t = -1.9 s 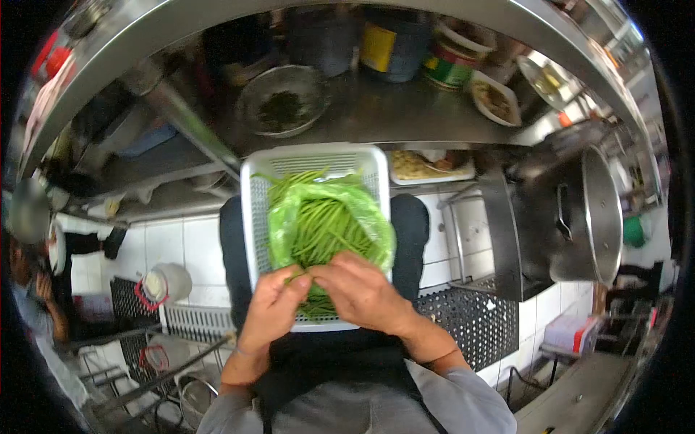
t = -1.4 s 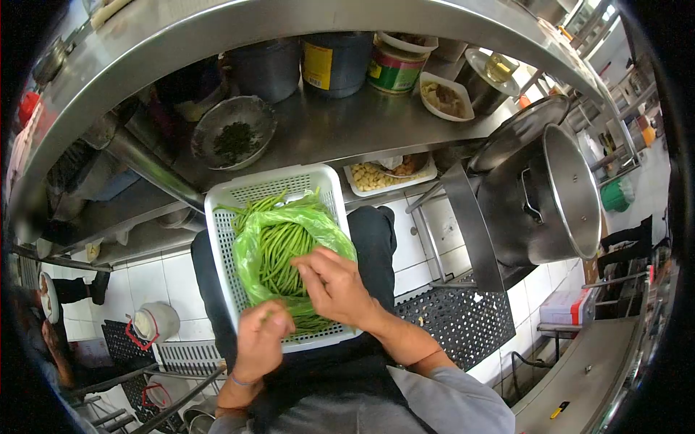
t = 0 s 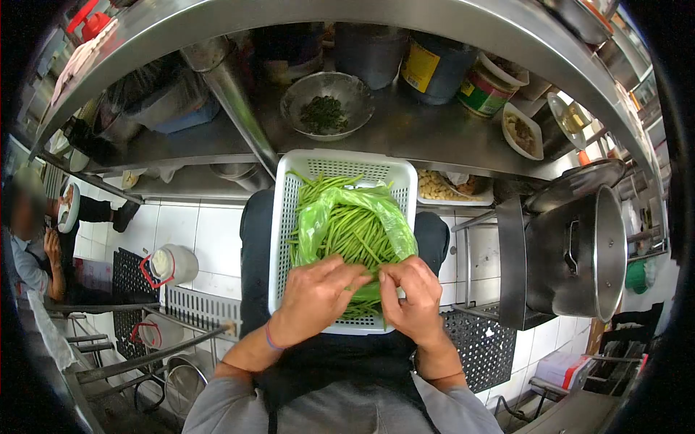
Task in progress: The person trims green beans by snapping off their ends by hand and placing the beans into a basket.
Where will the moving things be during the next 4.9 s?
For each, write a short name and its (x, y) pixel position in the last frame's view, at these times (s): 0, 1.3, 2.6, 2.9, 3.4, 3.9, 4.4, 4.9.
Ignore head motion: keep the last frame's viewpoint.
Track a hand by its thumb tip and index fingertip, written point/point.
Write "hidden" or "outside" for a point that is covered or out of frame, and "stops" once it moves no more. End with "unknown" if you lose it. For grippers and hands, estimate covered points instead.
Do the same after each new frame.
bunch of green beans: (367, 273) (304, 295) (313, 260) (314, 249) (310, 303) (287, 280) (350, 282) (342, 270)
left hand: (364, 283)/(361, 271) (301, 257)/(300, 282) (330, 258)/(336, 273) (312, 237)/(326, 250) (339, 296)/(341, 292) (277, 230)/(285, 259) (368, 285)/(368, 283) (351, 267)/(354, 288)
right hand: (386, 274)/(387, 270) (404, 250)/(397, 248) (385, 246)/(382, 244) (345, 284)/(335, 283) (391, 247)/(387, 255) (369, 254)/(374, 249) (376, 264)/(378, 260) (368, 278)/(376, 272)

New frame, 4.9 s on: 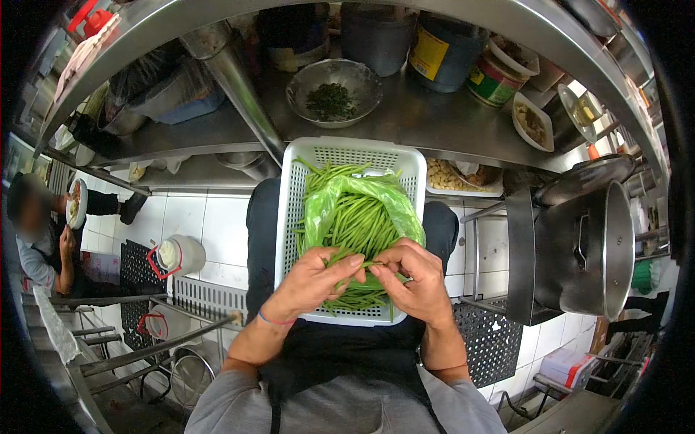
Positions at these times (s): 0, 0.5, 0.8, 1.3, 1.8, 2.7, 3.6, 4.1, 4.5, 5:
bunch of green beans: (347, 260) (350, 264) (371, 269) (319, 256) (297, 234) hidden hidden hidden hidden hidden
bunch of green beans: hidden hidden hidden hidden hidden (366, 279) (360, 276) (299, 232) (264, 319) (267, 234)
left hand: (357, 257)/(360, 279) (365, 260)/(368, 278) (395, 272)/(389, 254) (345, 253)/(346, 245) (318, 234)/(301, 236) (384, 284)/(374, 272) (386, 270)/(378, 273) (302, 219)/(311, 226) (284, 308)/(281, 305) (271, 216)/(279, 232)
right hand: (374, 269)/(383, 263) (380, 251)/(391, 257) (395, 246)/(380, 250) (464, 92)/(449, 81) (365, 203)/(363, 198) (397, 275)/(399, 270) (415, 239)/(416, 233) (359, 281)/(344, 283) (382, 241)/(371, 248) (378, 216)/(381, 211)

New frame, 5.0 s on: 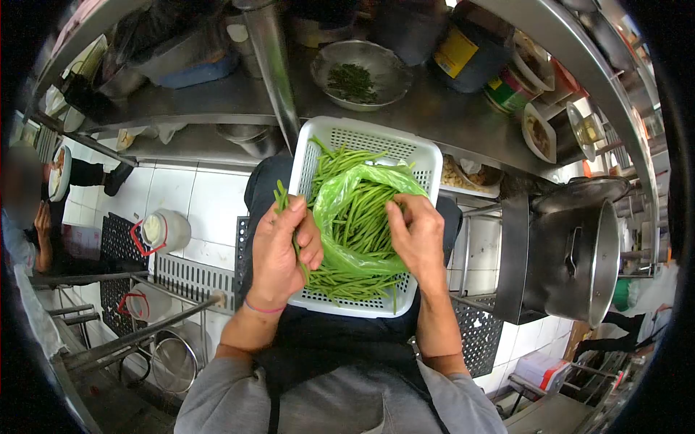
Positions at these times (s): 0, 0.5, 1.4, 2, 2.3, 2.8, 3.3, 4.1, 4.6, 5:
bunch of green beans: (288, 217) (365, 258) (351, 228) (352, 233) (322, 249) (307, 206) (369, 253) (334, 208) (338, 215) (343, 225)
left hand: (293, 198)/(301, 216) (390, 263)/(388, 254) (377, 235)/(376, 229) (381, 231)/(371, 232) (355, 252)/(342, 267) (329, 207)/(328, 221) (387, 258)/(379, 246) (353, 209)/(358, 211) (360, 211)/(355, 211) (366, 219)/(356, 217)
right hand: (397, 206)/(399, 202) (413, 243)/(408, 239) (410, 241)/(407, 237) (382, 253)/(379, 255) (406, 234)/(401, 231) (384, 221)/(387, 218) (410, 240)/(413, 236) (424, 238)/(421, 233) (383, 252)/(369, 253) (380, 253)/(374, 251)

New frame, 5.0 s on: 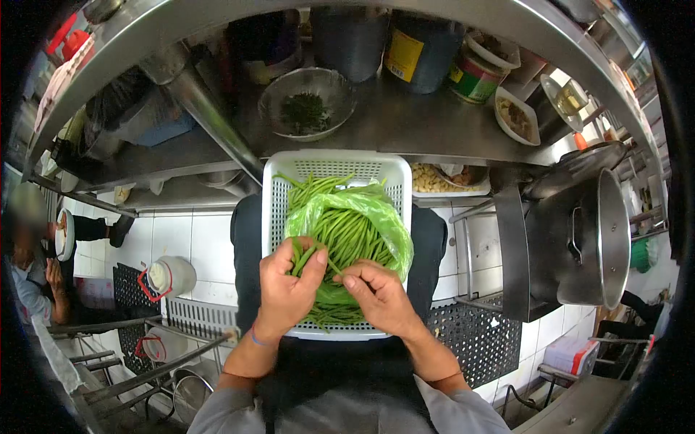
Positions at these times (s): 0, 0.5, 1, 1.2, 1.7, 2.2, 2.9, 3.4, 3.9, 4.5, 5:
bunch of green beans: (303, 258) (264, 267) hidden hidden hidden hidden hidden hidden (359, 288) (356, 288) (290, 250)
left hand: (321, 250)/(313, 249) (283, 267)/(290, 273) outside outside outside outside outside outside (364, 299)/(360, 281) (371, 288)/(369, 287) (312, 240)/(304, 244)
right hand: (346, 280)/(341, 279) (390, 249)/(379, 248) (398, 264)/(393, 257) (401, 265)/(396, 258) (403, 266)/(401, 259) (405, 253)/(388, 255) (371, 238)/(372, 230) (375, 254)/(377, 250) (383, 274)/(381, 271) (376, 257)/(378, 251) (350, 276)/(334, 281)

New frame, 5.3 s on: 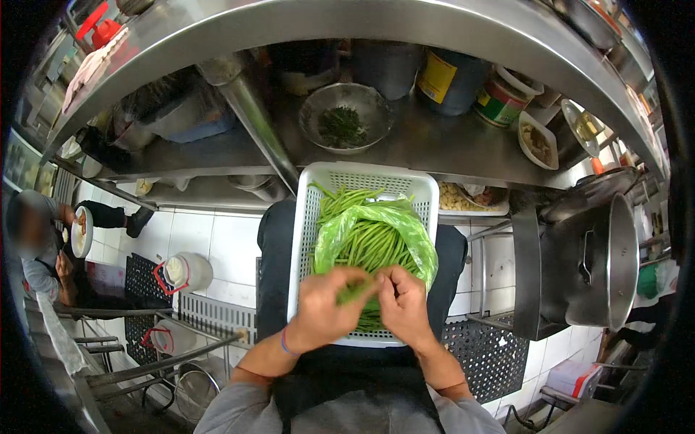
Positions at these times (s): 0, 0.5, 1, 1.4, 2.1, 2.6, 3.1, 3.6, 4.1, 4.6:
bunch of green beans: (353, 291) (295, 259) (314, 267) (372, 265) (376, 294) (373, 291) (375, 292) (318, 246) (303, 250) (325, 308)
left hand: (361, 279)/(362, 279) (293, 236)/(304, 249) (340, 266)/(337, 249) (388, 268)/(383, 258) (395, 303)/(385, 304) (389, 302)/(390, 301) (390, 300)/(383, 307) (330, 236)/(342, 250) (322, 244)/(332, 251) (351, 299)/(346, 293)
right hand: (382, 275)/(374, 280) (409, 264)/(402, 265) (373, 286)/(372, 280) (409, 260)/(409, 254) (413, 248)/(415, 247) (402, 293)/(397, 283) (412, 268)/(411, 267) (369, 296)/(356, 299) (368, 289)/(351, 287) (366, 286)/(360, 287)

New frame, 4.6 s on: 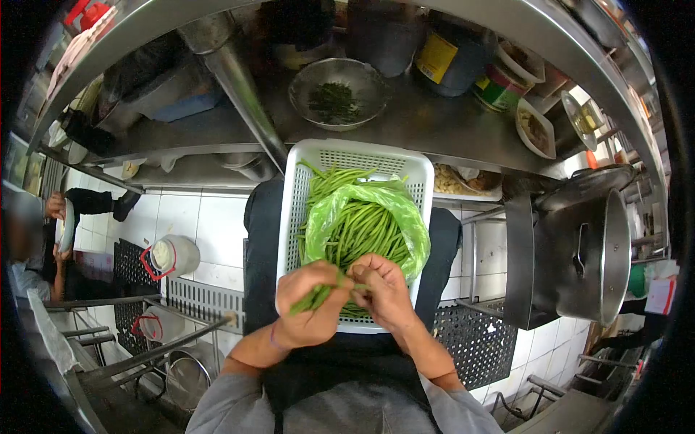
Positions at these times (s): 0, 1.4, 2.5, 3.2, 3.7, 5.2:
green beans: hidden hidden (380, 267) (344, 254) (338, 248) (386, 285)
left hand: (344, 287)/(339, 280) (342, 192)/(338, 180) (373, 275)/(368, 271) (334, 242)/(340, 240) (350, 258)/(350, 250) (384, 292)/(376, 284)
right hand: (358, 271)/(352, 272) (428, 271)/(423, 293) (395, 272)/(393, 258) (379, 269)/(366, 270) (364, 271)/(365, 273) (402, 261)/(400, 258)

